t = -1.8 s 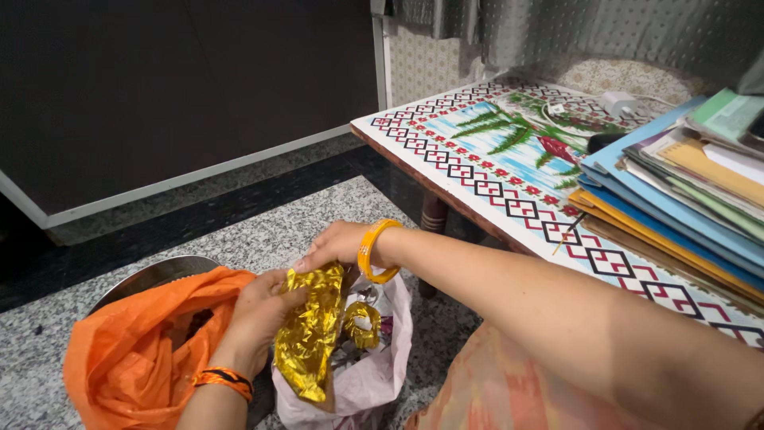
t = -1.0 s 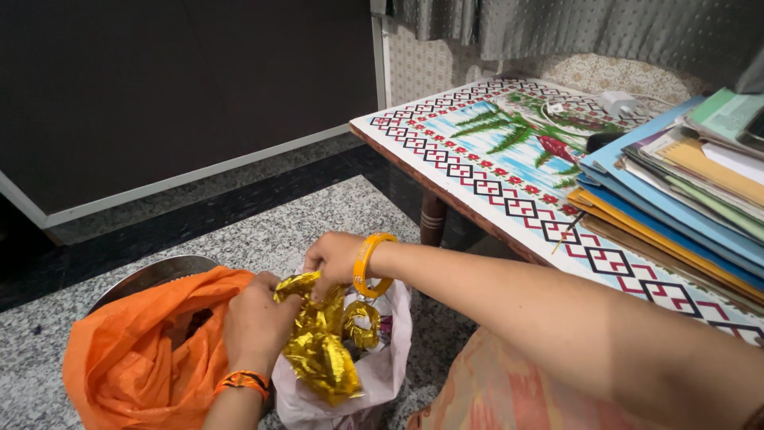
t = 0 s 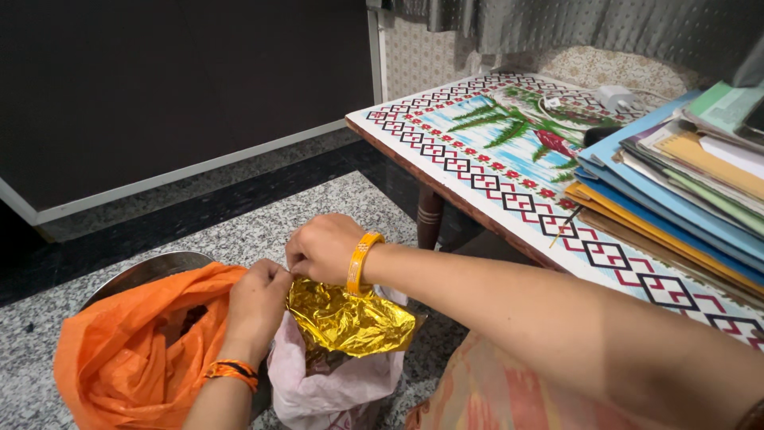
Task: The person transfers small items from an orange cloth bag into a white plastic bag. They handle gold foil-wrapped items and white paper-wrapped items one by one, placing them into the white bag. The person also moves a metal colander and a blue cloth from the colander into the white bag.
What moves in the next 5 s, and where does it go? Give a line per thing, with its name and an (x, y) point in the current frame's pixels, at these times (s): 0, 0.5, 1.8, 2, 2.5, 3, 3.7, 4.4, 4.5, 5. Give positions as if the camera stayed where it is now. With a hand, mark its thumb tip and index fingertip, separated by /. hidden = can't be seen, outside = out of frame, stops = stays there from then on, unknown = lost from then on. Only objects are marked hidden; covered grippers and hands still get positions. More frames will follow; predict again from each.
gold foil wrapper: (349, 319) (322, 319) (323, 305) (320, 300) (332, 283) (327, 305) (305, 285) (307, 292) (306, 287) (285, 277)
left hand: (285, 272)/(283, 278) (277, 263)/(273, 268) (290, 287)/(289, 272) (291, 282)/(282, 271) (281, 274)/(289, 266) (306, 279)/(302, 278) (280, 272)/(295, 271) (291, 287)/(289, 274) (287, 287)/(286, 276) (286, 279)/(278, 269)
right hand: (299, 268)/(298, 267) (294, 262)/(297, 254) (306, 284)/(293, 276) (305, 287)/(301, 272) (312, 259)/(318, 249) (310, 260)/(303, 261) (315, 264)/(309, 256) (300, 286)/(303, 273) (314, 278)/(298, 268) (301, 272)/(289, 245)

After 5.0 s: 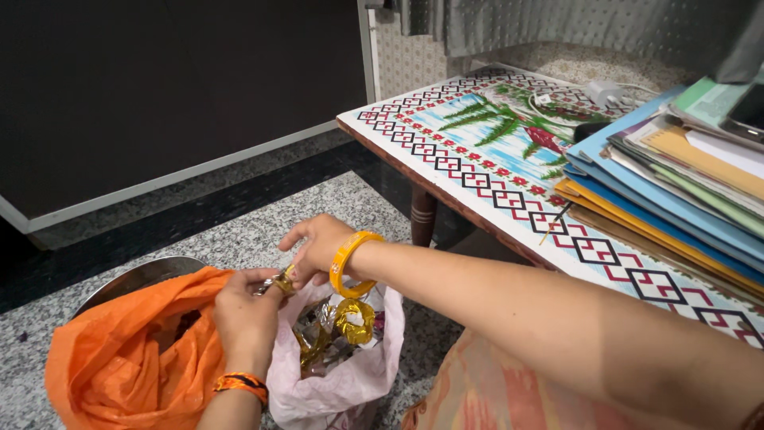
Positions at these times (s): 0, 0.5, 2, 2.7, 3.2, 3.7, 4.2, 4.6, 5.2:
gold foil wrapper: (279, 282) (293, 272) (275, 281) (278, 276) (278, 263) (263, 287) (259, 279) (310, 283) hidden
left hand: (281, 283)/(273, 274) (304, 283)/(289, 266) (270, 282)/(274, 273) (287, 289)/(274, 272) (274, 275)/(264, 275) (261, 293)/(269, 295) (262, 283)/(267, 276) (289, 286)/(297, 278) (255, 291)/(243, 297)
right hand: (295, 276)/(283, 250) (301, 271)/(305, 262) (276, 264)/(276, 264) (278, 256)/(284, 258) (279, 249)/(276, 257) (275, 291)/(287, 281) (265, 275)/(267, 266) (303, 277)/(305, 291) (277, 258)/(291, 253)

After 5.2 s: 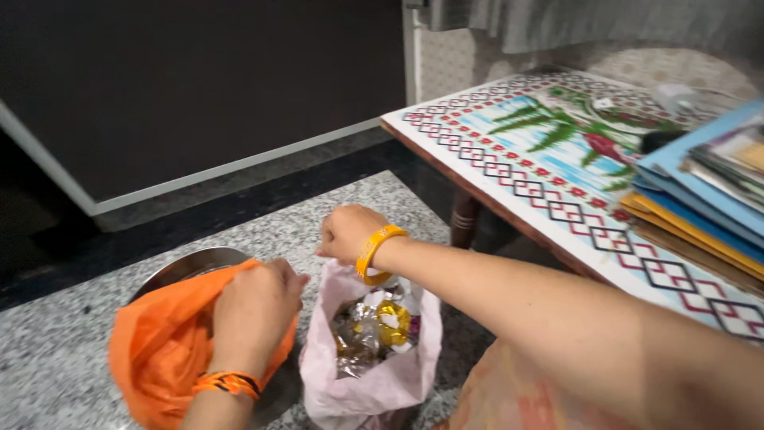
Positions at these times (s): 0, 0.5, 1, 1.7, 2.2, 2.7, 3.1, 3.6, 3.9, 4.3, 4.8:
orange cloth bag: (181, 342) (205, 351) (199, 347) (200, 339) (209, 341) (190, 339) (190, 339) (190, 339) (217, 339) (218, 337) (224, 313)
brown blister pack: hidden hidden hidden hidden (214, 292) (284, 289) (349, 311) (349, 364) hidden hidden hidden
left hand: (301, 285)/(289, 289) (206, 315)/(208, 310) (190, 318)/(186, 307) (193, 314)/(187, 302) (204, 318)/(190, 298) (286, 314)/(288, 289) (349, 318)/(336, 297) (301, 290)/(298, 292) (197, 313)/(189, 297) (193, 328)/(171, 294) (180, 298)/(175, 259)
right hand: (322, 253)/(335, 249) (235, 305)/(217, 313) (223, 328)/(236, 313) (233, 323)/(227, 320) (240, 293)/(225, 287) (308, 286)/(292, 283) (389, 302)/(381, 291) (327, 273)/(343, 273) (250, 292)/(243, 287) (235, 299)/(228, 301) (205, 311)/(217, 294)

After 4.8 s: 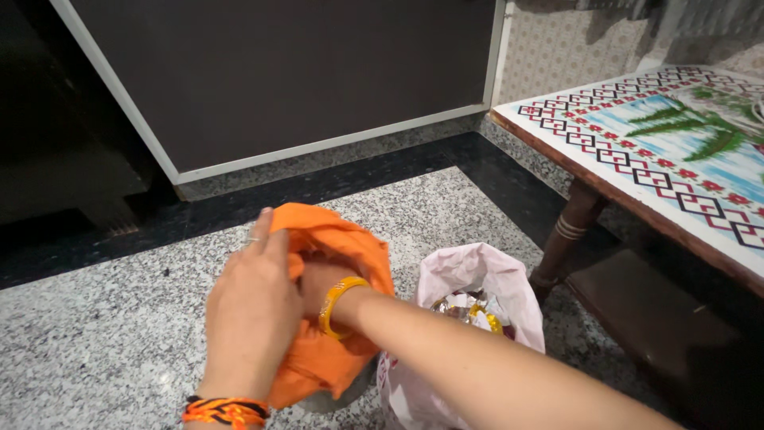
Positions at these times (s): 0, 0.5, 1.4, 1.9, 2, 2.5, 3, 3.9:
orange cloth bag: (322, 299) (311, 298) (319, 322) (284, 314) stops
clear wrapper with red and white scraps: (291, 305) (285, 300) (314, 272) (389, 271) (410, 283) (445, 288) (432, 303) (442, 305)
left hand: (279, 278)/(275, 237) (250, 273)/(244, 231) (285, 300)/(273, 259) (393, 283)/(389, 249) (409, 297)/(407, 271) (442, 287)/(447, 288) (428, 302)/(423, 301) (431, 288)/(441, 290)
right hand: (286, 292)/(295, 275) (300, 296)/(291, 287) (328, 266)/(323, 256) (402, 272)/(394, 265) (427, 288)/(419, 280) (451, 299)/(445, 285) (465, 319)/(445, 286) (451, 295)/(460, 295)

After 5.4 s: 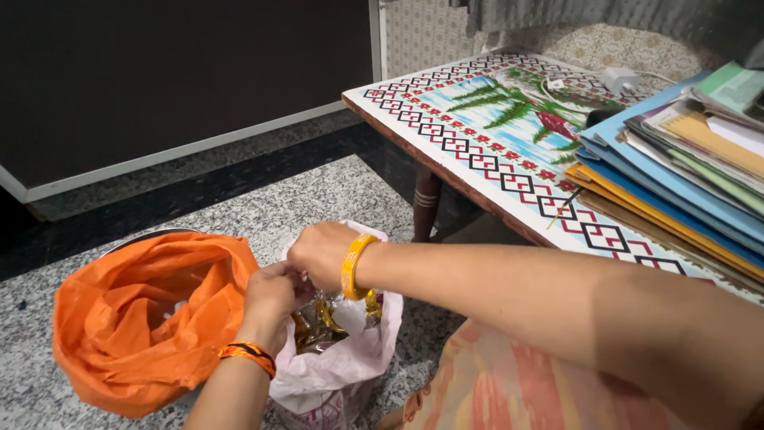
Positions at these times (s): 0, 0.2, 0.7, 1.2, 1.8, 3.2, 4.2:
orange cloth bag: (153, 318) (153, 318) (153, 318) (153, 318) (153, 318) (185, 320) (196, 287)
clear wrapper with red and white scraps: (303, 282) (308, 269) (312, 274) (318, 272) (311, 274) hidden hidden
left hand: (297, 276)/(311, 267) (300, 265)/(313, 260) (309, 275)/(315, 269) (313, 273)/(310, 268) (304, 270)/(300, 267) (150, 313)/(134, 269) (130, 248)/(132, 208)
right hand: (313, 271)/(310, 269) (313, 263)/(316, 258) (324, 269)/(322, 264) (329, 272)/(326, 259) (320, 273)/(326, 268) (222, 281)/(201, 280) (156, 306)/(155, 290)

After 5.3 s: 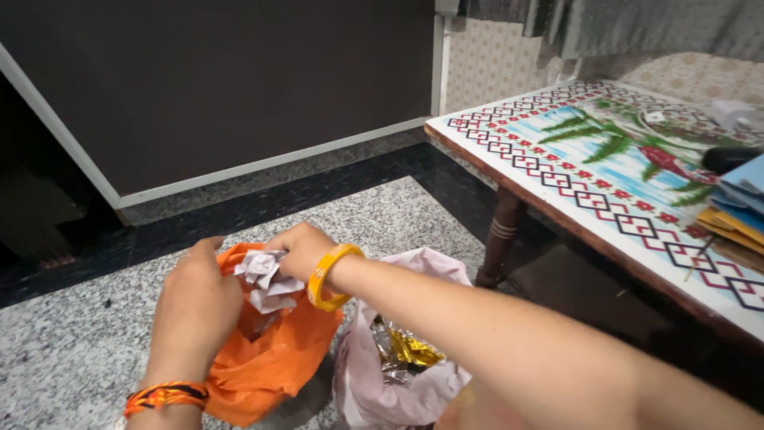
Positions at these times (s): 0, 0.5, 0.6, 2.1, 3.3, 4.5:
orange cloth bag: (265, 339) (233, 322) stops
crumpled white paper: (266, 278) (387, 291) (403, 297) (406, 305) (373, 301) (383, 297)
left hand: (225, 277)/(218, 248) (386, 291)/(382, 262) (400, 293)/(396, 270) (394, 313)/(404, 296) (388, 307)/(377, 298) (381, 306)/(378, 295)
right hand: (278, 273)/(259, 261) (389, 288)/(371, 278) (406, 297)/(387, 289) (424, 279)/(415, 276) (394, 288)/(395, 286) (391, 288)/(391, 289)

